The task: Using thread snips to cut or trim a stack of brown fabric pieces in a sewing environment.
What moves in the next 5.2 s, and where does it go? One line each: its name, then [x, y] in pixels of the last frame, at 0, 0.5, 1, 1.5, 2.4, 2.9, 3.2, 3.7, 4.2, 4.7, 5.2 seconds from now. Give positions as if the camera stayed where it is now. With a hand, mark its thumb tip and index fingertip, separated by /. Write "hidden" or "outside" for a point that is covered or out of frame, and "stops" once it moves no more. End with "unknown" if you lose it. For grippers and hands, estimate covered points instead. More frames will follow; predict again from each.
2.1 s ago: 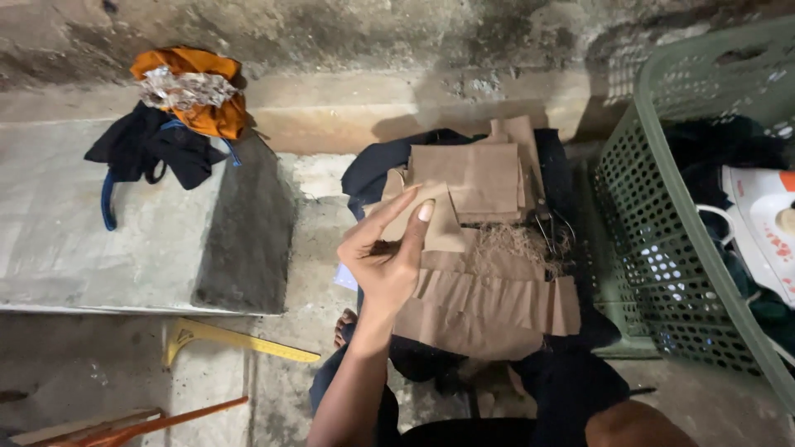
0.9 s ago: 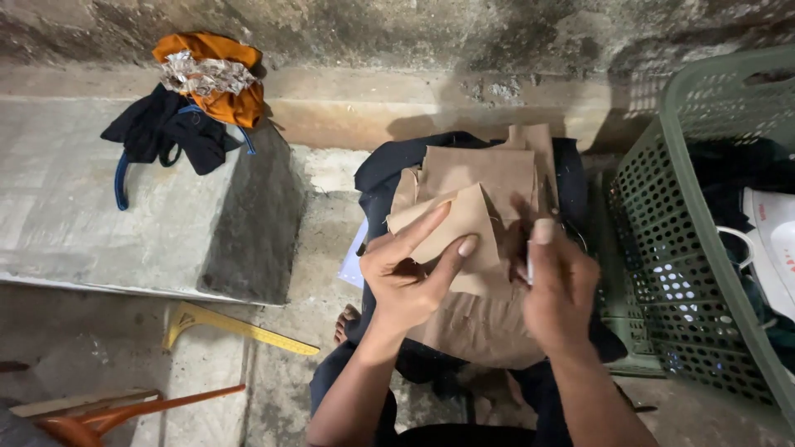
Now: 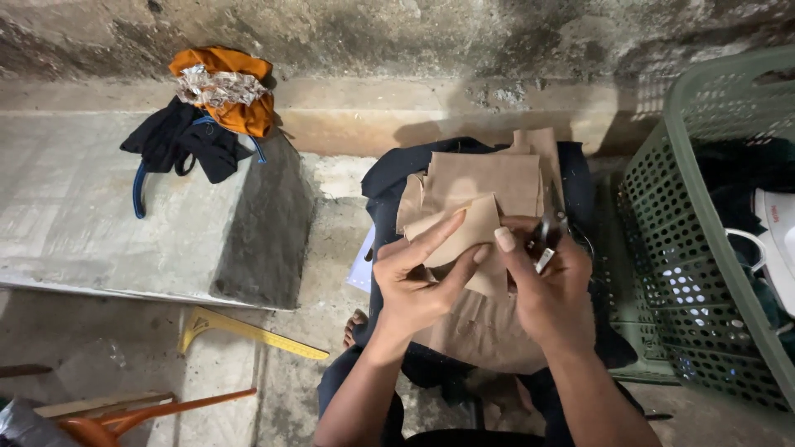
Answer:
brown fabric strip: [465, 241] [463, 235] [448, 232] [454, 233] [461, 233] [464, 234] [465, 233] [465, 232] [467, 233] [467, 234] [472, 226]
thread snips: [545, 243] [546, 240] [492, 241] [504, 253] [500, 236] [500, 227] [500, 224] [502, 223] [502, 223] [535, 247] [553, 244]
left hand: [483, 246]/[461, 211] [480, 245]/[452, 207] [460, 247]/[429, 212] [466, 248]/[434, 208] [472, 248]/[444, 210] [476, 247]/[448, 211] [477, 246]/[449, 211] [480, 246]/[452, 212] [482, 245]/[454, 211] [485, 250]/[456, 209] [483, 266]/[466, 190]
right hand: [502, 234]/[506, 221] [496, 235]/[494, 249] [501, 249]/[475, 243] [508, 242]/[504, 296] [511, 233]/[499, 283] [507, 235]/[488, 276] [507, 235]/[497, 287] [505, 233]/[502, 292] [508, 233]/[505, 292] [493, 238]/[496, 242] [502, 239]/[505, 247]

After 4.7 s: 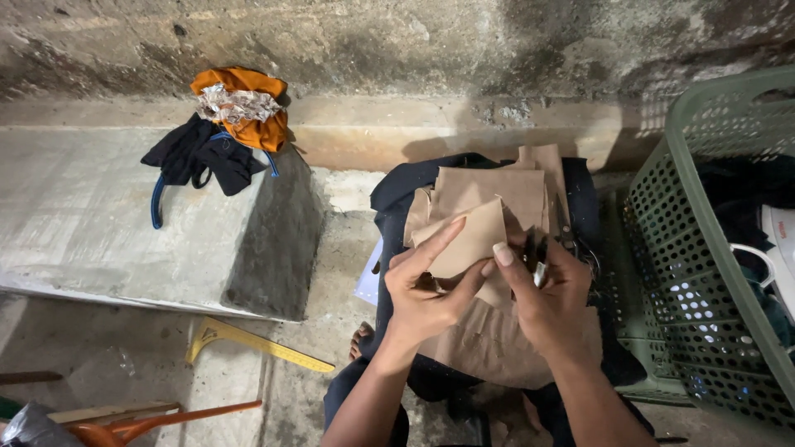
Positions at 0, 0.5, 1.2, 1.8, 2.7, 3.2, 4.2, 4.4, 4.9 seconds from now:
brown fabric strip: [471, 245] [476, 237] [443, 241] [445, 242] [447, 240] [447, 239] [454, 243] stops
thread snips: [537, 258] [555, 256] [510, 262] [486, 239] [487, 237] [487, 236] [493, 235] stops
left hand: [489, 260]/[460, 220] [486, 275]/[470, 203] [460, 249]/[439, 215] [457, 248]/[434, 214] [463, 246]/[438, 214] [463, 248]/[438, 214] [473, 250]/[449, 214] stops
right hand: [496, 248]/[499, 253] [505, 250]/[508, 258] [537, 236]/[503, 294] [494, 245]/[494, 295] [496, 244]/[498, 295] [497, 241]/[501, 298] [503, 240]/[498, 291] stops

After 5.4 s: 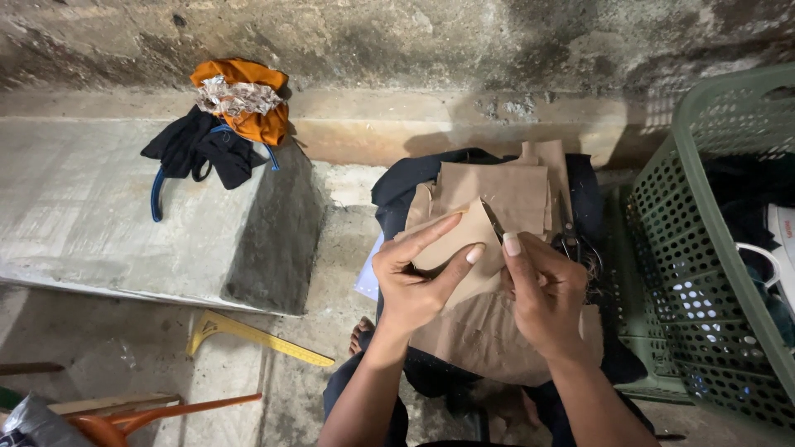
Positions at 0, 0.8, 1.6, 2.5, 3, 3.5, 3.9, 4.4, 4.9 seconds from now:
brown fabric strip: [462, 243] [454, 247] [457, 251] [463, 251] [464, 251] [466, 251] [474, 251] stops
thread snips: [499, 231] [524, 263] [500, 246] [502, 238] [504, 238] [507, 235] [514, 232] stops
left hand: [480, 247]/[457, 208] [463, 244]/[444, 207] [475, 244]/[449, 212] [481, 246]/[451, 211] [482, 244]/[452, 209] [485, 246]/[455, 212] [491, 253]/[468, 221] stops
right hand: [512, 237]/[504, 290] [483, 254]/[491, 278] [507, 242]/[501, 288] [505, 236]/[494, 283] [508, 236]/[500, 289] [512, 237]/[504, 289] [518, 231]/[512, 286] [519, 231]/[513, 283] [520, 235]/[508, 277]

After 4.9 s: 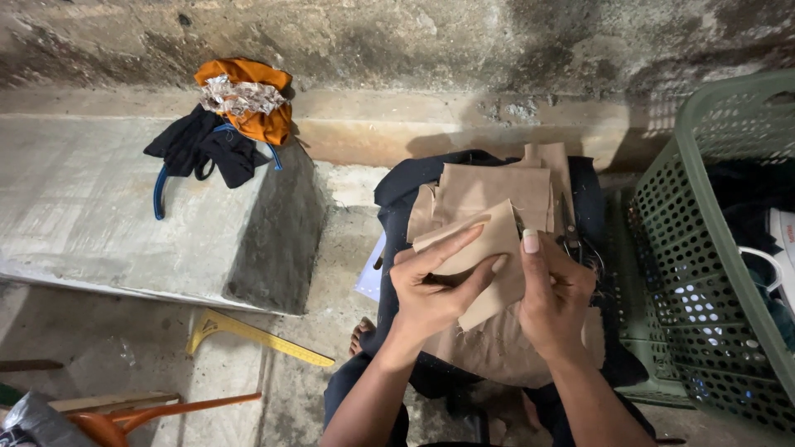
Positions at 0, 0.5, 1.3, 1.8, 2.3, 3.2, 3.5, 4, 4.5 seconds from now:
brown fabric strip: [483, 253] [484, 253] [484, 253] [468, 252] [455, 240] [460, 239] stops
thread snips: [522, 231] [522, 230] [526, 239] [529, 265] [518, 261] [508, 246] stops
left hand: [500, 257]/[479, 224] [501, 259]/[481, 227] [500, 258]/[480, 226] [480, 268]/[470, 221] [467, 247]/[442, 213] [476, 248]/[446, 221] stops
right hand: [525, 236]/[512, 278] [526, 237]/[516, 281] [529, 240]/[513, 276] [481, 252]/[489, 282] [523, 269]/[531, 246] [511, 249]/[495, 275] [512, 249]/[497, 284] stops

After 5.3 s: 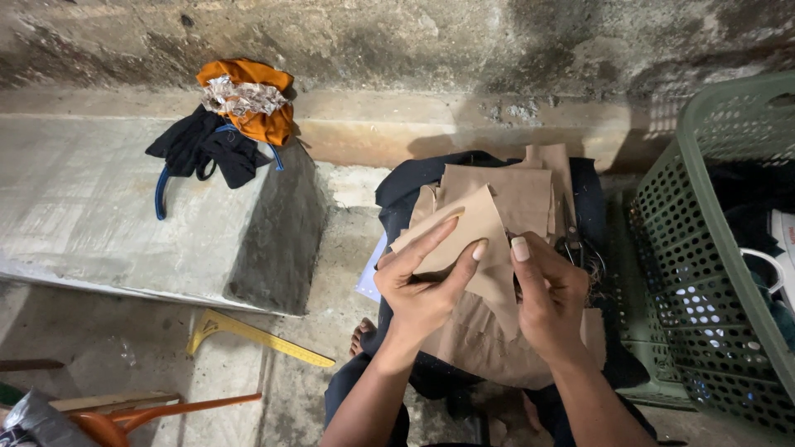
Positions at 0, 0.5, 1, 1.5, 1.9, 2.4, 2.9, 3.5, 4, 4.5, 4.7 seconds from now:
brown fabric strip: [466, 240] [468, 239] [471, 235] [471, 233] [464, 227] [455, 237] [466, 246] [429, 257] [420, 282] [466, 281] [475, 284]
thread snips: [512, 241] [511, 240] [513, 238] [513, 236] [521, 250] [517, 246] [539, 208] [489, 208] [484, 235] [548, 242] [572, 243]
left hand: [481, 245]/[453, 217] [488, 244]/[457, 214] [486, 244]/[456, 216] [489, 239]/[458, 211] [480, 243]/[443, 201] [445, 229]/[425, 200] [432, 233]/[420, 213] [412, 234]/[405, 197] [429, 258]/[427, 218] [436, 271]/[431, 268] [431, 280]/[420, 275]
right hand: [515, 244]/[508, 291] [516, 240]/[507, 289] [516, 240]/[510, 290] [520, 239]/[509, 278] [487, 241]/[493, 256] [481, 244]/[490, 251] [496, 199]/[499, 205] [456, 216]/[461, 213] [447, 242]/[461, 252] [508, 242]/[532, 263] [519, 237]/[539, 261]

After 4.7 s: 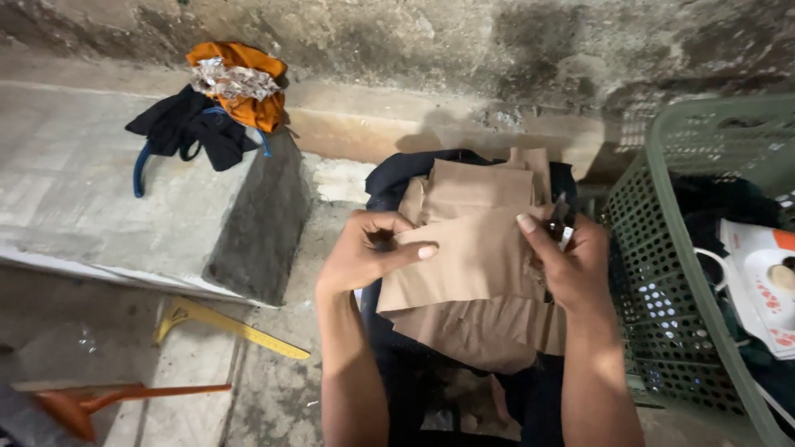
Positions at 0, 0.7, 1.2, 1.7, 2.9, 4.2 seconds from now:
brown fabric strip: [470, 257] [481, 241] [496, 222] [473, 238] [462, 257] [463, 264]
thread snips: [562, 223] [618, 204] [657, 201] [585, 209] [513, 252] [499, 238]
left hand: [429, 250]/[419, 245] [396, 266]/[383, 264] [386, 240]/[373, 244] [400, 207]/[374, 172] [461, 218]/[438, 201] [469, 230]/[437, 220]
right hand: [513, 216]/[530, 240] [584, 190]/[589, 195] [626, 185]/[628, 203] [555, 208]/[557, 212] [476, 244]/[485, 247] [512, 231]/[491, 274]

